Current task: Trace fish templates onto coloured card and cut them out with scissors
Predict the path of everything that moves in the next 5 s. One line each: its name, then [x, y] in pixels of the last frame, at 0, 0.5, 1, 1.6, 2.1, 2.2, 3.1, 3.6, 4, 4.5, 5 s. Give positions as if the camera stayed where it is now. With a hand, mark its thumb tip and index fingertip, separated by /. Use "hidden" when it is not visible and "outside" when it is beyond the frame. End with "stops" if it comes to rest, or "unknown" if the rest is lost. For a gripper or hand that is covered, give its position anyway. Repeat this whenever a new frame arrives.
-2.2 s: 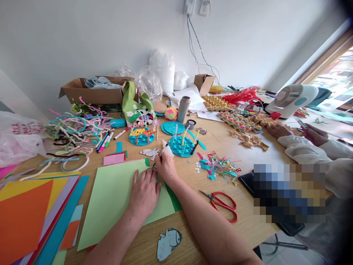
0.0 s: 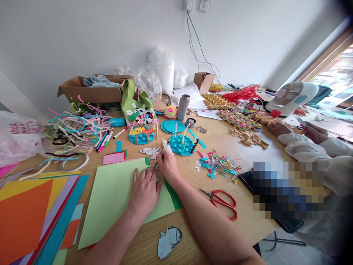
slim pen with black tip: [162, 154] [162, 154] [163, 154] [162, 155] [162, 153] [162, 152] [166, 157] [167, 157] [168, 157] stops
right hand: [159, 154]/[160, 158] [160, 154]/[161, 158] [161, 154]/[161, 158] [161, 155]/[162, 158] [159, 155]/[160, 158] [158, 156]/[160, 159] [162, 160]/[162, 163] [162, 159]/[162, 162] [164, 158]/[163, 161] stops

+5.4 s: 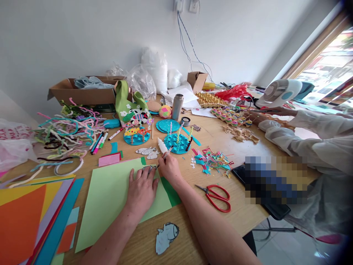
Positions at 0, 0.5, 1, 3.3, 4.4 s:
slim pen with black tip: [165, 156] [164, 156] [164, 156] [165, 160] [154, 169]
left hand: [156, 178]/[156, 169] [156, 178]/[156, 170] [156, 179]/[156, 170] [132, 179]/[147, 163] [131, 179]/[144, 168]
right hand: [161, 159]/[162, 162] [161, 160]/[161, 163] [161, 160]/[161, 163] [159, 157]/[156, 158] [147, 174]/[144, 174]

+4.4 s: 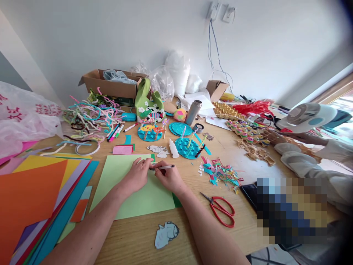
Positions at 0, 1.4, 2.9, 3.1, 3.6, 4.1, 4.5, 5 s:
left hand: [140, 172]/[154, 164] [141, 172]/[155, 163] [151, 167]/[156, 166] stops
right hand: [157, 170]/[154, 170] [158, 171]/[154, 170] [159, 169]/[158, 171] [159, 169]/[158, 170] [159, 169]/[158, 170] [160, 168]/[160, 171] stops

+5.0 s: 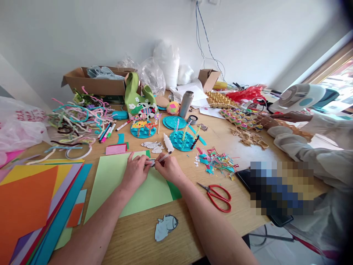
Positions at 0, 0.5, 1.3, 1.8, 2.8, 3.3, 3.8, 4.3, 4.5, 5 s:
slim pen with black tip: [163, 158] [163, 157] [163, 157] [164, 157] [165, 156] [165, 156] [167, 156] [168, 155] stops
left hand: [149, 164]/[150, 163] [150, 164]/[151, 163] [150, 164]/[154, 165] [145, 168]/[156, 167] stops
right hand: [156, 163]/[157, 165] [157, 162]/[158, 165] [159, 162]/[158, 164] [159, 161]/[159, 164] [160, 161]/[160, 163] [159, 163]/[161, 164] [161, 161]/[163, 163] stops

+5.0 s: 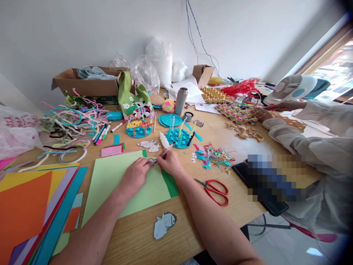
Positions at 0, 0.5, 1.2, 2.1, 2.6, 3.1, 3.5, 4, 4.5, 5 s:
slim pen with black tip: [165, 152] [166, 152] [166, 151] [164, 153] [165, 151] [166, 151] [167, 153] [160, 158] [160, 158] [158, 156]
right hand: [160, 158]/[160, 161] [159, 158]/[159, 161] [160, 158]/[160, 159] [158, 159]/[159, 160] [160, 158]/[161, 160] [161, 157]/[163, 160] [158, 152]/[156, 154] [159, 158]/[154, 160] [157, 158]/[155, 162] [151, 154]/[150, 158]

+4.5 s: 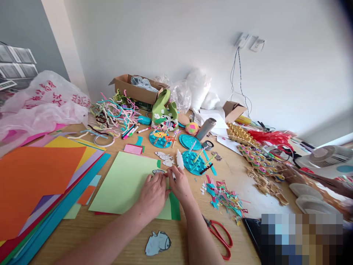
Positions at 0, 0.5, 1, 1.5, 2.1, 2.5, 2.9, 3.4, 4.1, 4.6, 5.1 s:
slim pen with black tip: [173, 174] [172, 171] [163, 158] [164, 160] [162, 161] stops
left hand: [168, 188]/[167, 178] [169, 191]/[166, 180] [168, 189]/[166, 180] [166, 188]/[166, 181] [166, 190]/[166, 182] [165, 189]/[166, 181] [165, 190]/[166, 186] stops
right hand: [170, 172]/[167, 176] [168, 167]/[164, 170] [157, 156]/[158, 161] [159, 158]/[161, 165] [157, 159]/[160, 166] [157, 159]/[160, 167] [156, 161]/[158, 167] stops

